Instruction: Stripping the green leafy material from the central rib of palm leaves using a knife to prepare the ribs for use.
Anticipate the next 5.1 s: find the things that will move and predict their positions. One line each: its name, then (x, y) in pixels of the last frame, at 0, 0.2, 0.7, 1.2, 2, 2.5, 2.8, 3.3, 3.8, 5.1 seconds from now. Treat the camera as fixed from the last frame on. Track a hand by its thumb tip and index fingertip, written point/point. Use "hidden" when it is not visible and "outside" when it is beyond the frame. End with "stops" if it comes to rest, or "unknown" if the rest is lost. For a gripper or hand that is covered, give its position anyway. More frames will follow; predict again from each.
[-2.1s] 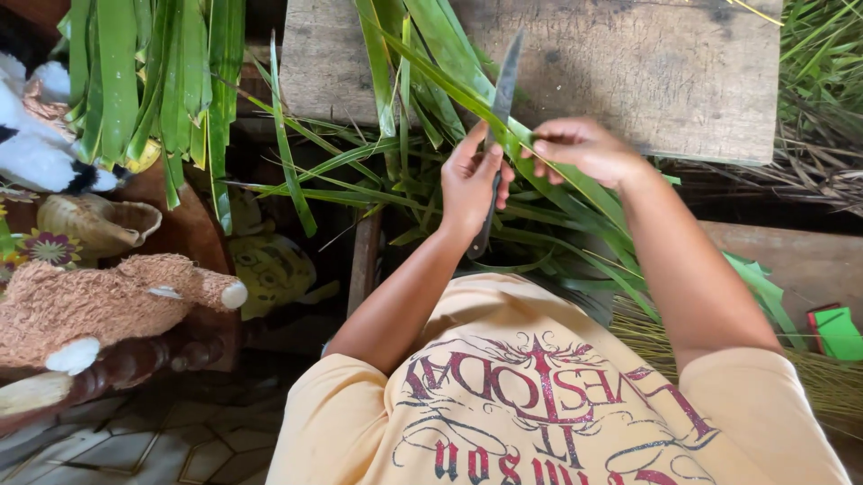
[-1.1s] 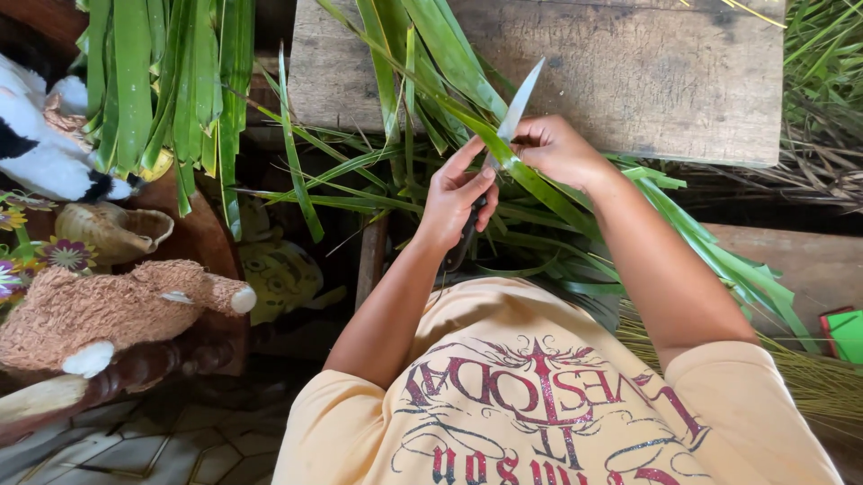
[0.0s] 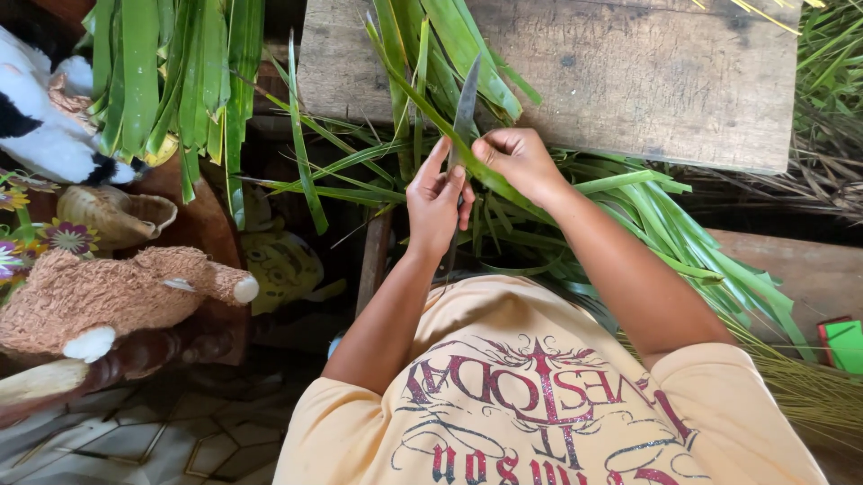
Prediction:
black-handled knife: (457, 155) (452, 152) (449, 152) (475, 159) (441, 170) (484, 165) (425, 137) (437, 142) (509, 182) (454, 142)
palm leaf with thin rib: (465, 151) (462, 157) (457, 160) (472, 160) (466, 117) (469, 146) (499, 161) (478, 143) (499, 143) (482, 142)
left hand: (459, 170)/(446, 138) (452, 166)/(437, 135) (450, 166)/(435, 131) (468, 175)/(467, 141) (443, 169)/(424, 148) (482, 178)/(477, 141) (425, 141)/(399, 105) (439, 146)/(425, 116) (509, 182)/(505, 148) (454, 149)/(440, 119)
right hand: (473, 142)/(476, 156) (477, 151)/(475, 163) (489, 136)/(477, 150) (488, 152)/(488, 174) (485, 141)/(498, 155) (480, 176)/(467, 149) (520, 190)/(517, 193) (540, 193)/(537, 200) (523, 165)/(541, 178) (524, 172)/(514, 163)

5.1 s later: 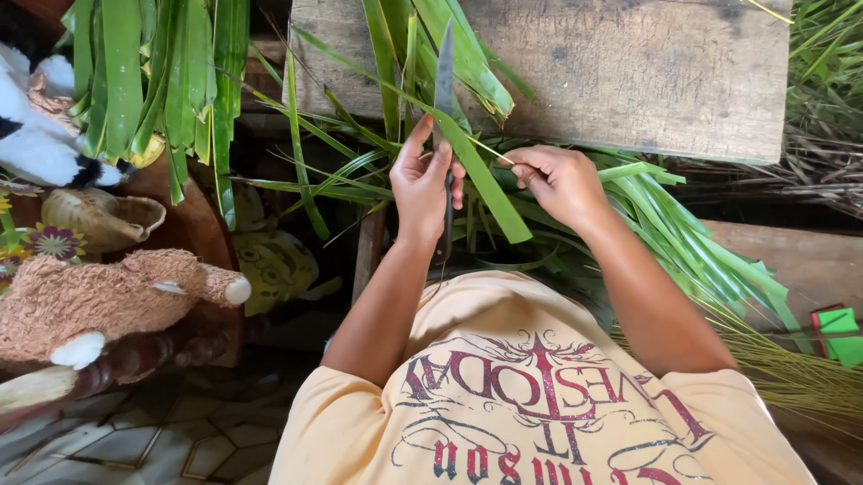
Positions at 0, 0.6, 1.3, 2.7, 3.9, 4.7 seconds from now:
black-handled knife: (444, 139) (420, 124) (506, 174) (465, 142) (444, 134) (481, 153)
palm leaf with thin rib: (472, 139) (464, 140) (494, 141) (492, 157) (487, 153) (491, 144)
left hand: (445, 146)/(429, 116) (419, 134)/(402, 105) (506, 181)/(505, 136) (465, 153)/(456, 112) (445, 143)/(434, 111) (480, 165)/(474, 131)
right hand: (515, 168)/(505, 159) (512, 168)/(498, 159) (518, 164)/(513, 177) (525, 186)/(515, 197) (517, 203)/(512, 185) (516, 176)/(505, 158)

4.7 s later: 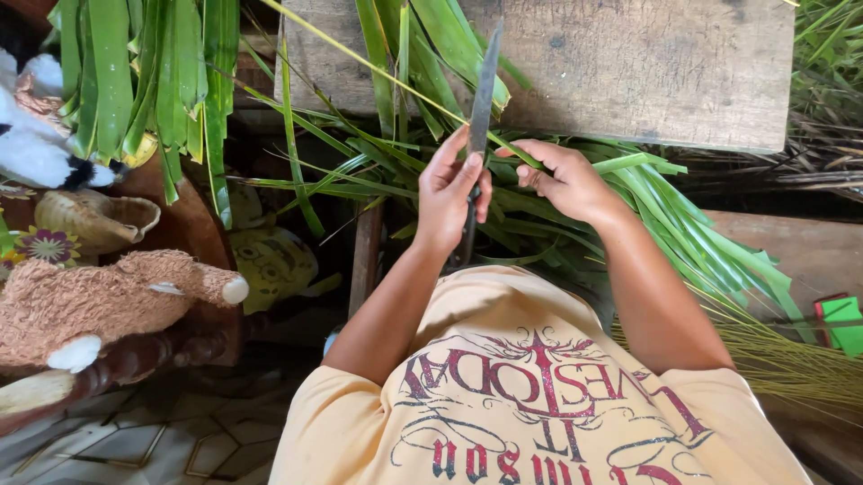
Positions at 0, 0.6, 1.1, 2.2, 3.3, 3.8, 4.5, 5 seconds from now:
black-handled knife: (477, 145) (433, 128) (516, 180) (427, 115) (384, 115) (451, 120) (479, 135) (516, 164)
palm leaf with thin rib: (488, 136) (476, 141) (498, 117) (457, 130) (512, 114) (482, 112) (463, 114) (467, 112)
left hand: (477, 158)/(470, 123) (434, 139)/(423, 104) (513, 183)/(511, 141) (427, 125)/(414, 102) (380, 118)/(359, 90) (451, 129)/(441, 91) (479, 144)/(475, 113) (514, 172)/(517, 139)
right hand: (514, 168)/(502, 150) (523, 189)/(514, 193) (531, 162)/(529, 171) (516, 175)/(511, 169) (560, 154)/(541, 134) (540, 153)/(529, 157) (526, 160)/(513, 156) (532, 161)/(524, 171)

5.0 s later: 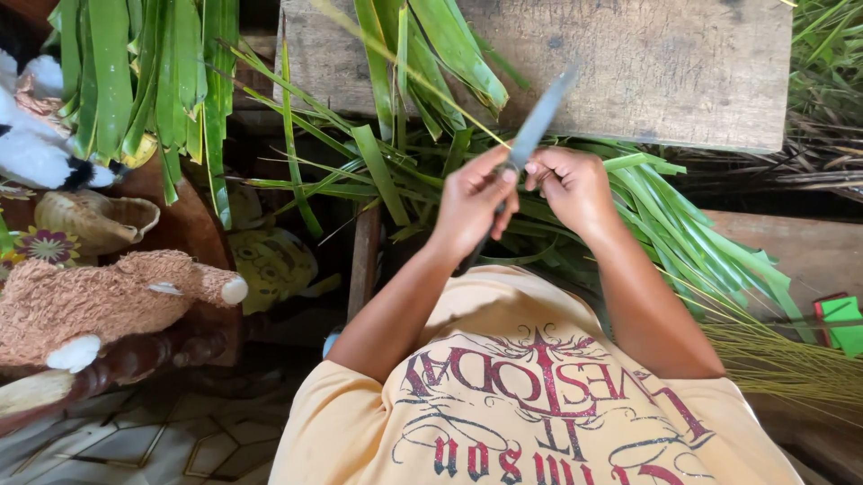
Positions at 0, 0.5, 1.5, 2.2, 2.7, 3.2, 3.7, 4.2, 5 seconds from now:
black-handled knife: (514, 164) (451, 132) (513, 175) (478, 136) (425, 119) (519, 160) (479, 124) (445, 124) (410, 109)
palm leaf with thin rib: (465, 113) (465, 139) (458, 121) (457, 107) (471, 108) (473, 103) (461, 103) (508, 83) (470, 113)
left hand: (512, 173)/(514, 140) (451, 139)/(444, 105) (515, 173)/(510, 146) (475, 143)/(474, 122) (426, 123)/(416, 94) (517, 171)/(513, 131) (476, 138)/(469, 111) (447, 131)/(440, 106) (413, 118)/(393, 88)
right hand: (530, 162)/(522, 172) (519, 188)/(513, 158) (531, 164)/(543, 174) (525, 167)/(521, 169) (557, 162)/(550, 160) (538, 155)/(534, 168) (539, 169)/(532, 156) (571, 161)/(560, 155) (564, 173)/(556, 163)

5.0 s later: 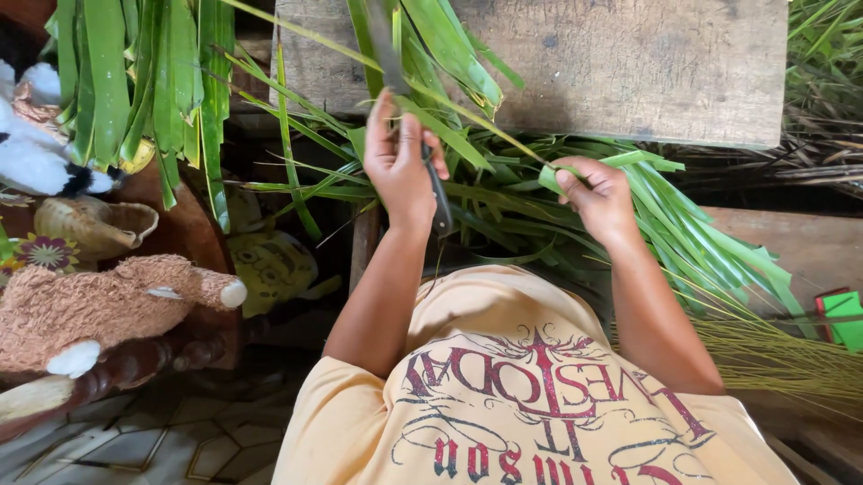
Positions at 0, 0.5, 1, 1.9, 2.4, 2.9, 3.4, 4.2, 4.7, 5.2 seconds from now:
black-handled knife: (405, 110) (528, 177) (501, 156) (511, 166) (488, 149) (503, 166) (437, 121) (603, 235) (630, 257) (507, 164)
palm leaf with thin rib: (465, 113) (639, 115) (541, 136) (637, 260) (655, 268) (646, 280) (654, 269) (757, 295) (779, 314) hidden
left hand: (407, 119)/(387, 90) (528, 186)/(511, 127) (501, 162)/(508, 131) (508, 171)/(484, 111) (486, 157)/(470, 104) (502, 171)/(483, 125) (438, 132)/(429, 101) (603, 247)/(635, 211) (636, 269)/(651, 243) (523, 172)/(511, 145)
right hand: (560, 172)/(552, 162) (588, 128)/(593, 122) (547, 161)/(551, 136) (537, 168)/(531, 182) (544, 172)/(535, 170) (527, 169)/(516, 164) (547, 181)/(538, 175) (646, 261)/(637, 259) (705, 300)/(694, 282) (584, 153)/(577, 139)

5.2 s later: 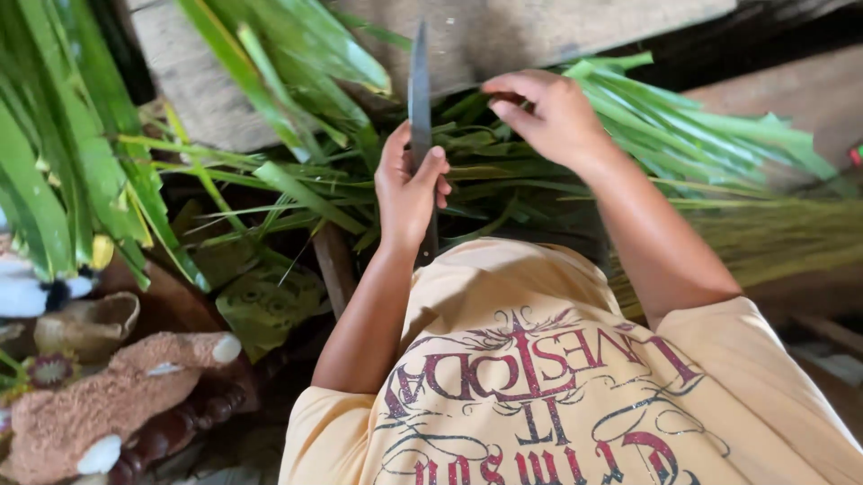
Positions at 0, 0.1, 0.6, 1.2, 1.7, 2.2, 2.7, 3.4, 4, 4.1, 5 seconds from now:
black-handled knife: (421, 145) (382, 145) (335, 155) (381, 134) (427, 143) (420, 149) (438, 133) (416, 119) (418, 106) (421, 102) (399, 117)
broad green palm leaf: (324, 38) (324, 38) (323, 45) (336, 42) (359, 51) (360, 57) (378, 45) (382, 64) (388, 62) (385, 57) (400, 89)
left hand: (438, 150)/(419, 122) (399, 149)/(376, 125) (344, 157)/(330, 135) (381, 142)/(364, 109) (428, 144)/(421, 107) (421, 148)/(419, 116) (435, 141)/(433, 113) (421, 130)/(407, 99) (421, 112)/(413, 83) (426, 108)/(418, 81) (404, 118)/(392, 87)
right hand: (496, 106)/(484, 91) (443, 89)/(432, 76) (356, 72)/(369, 61) (421, 103)/(416, 98) (447, 114)/(436, 116) (442, 118)/(439, 120) (456, 114)/(451, 124) (453, 134)/(443, 115) (474, 127)/(468, 124) (485, 129)/(478, 126) (433, 127)/(422, 111)

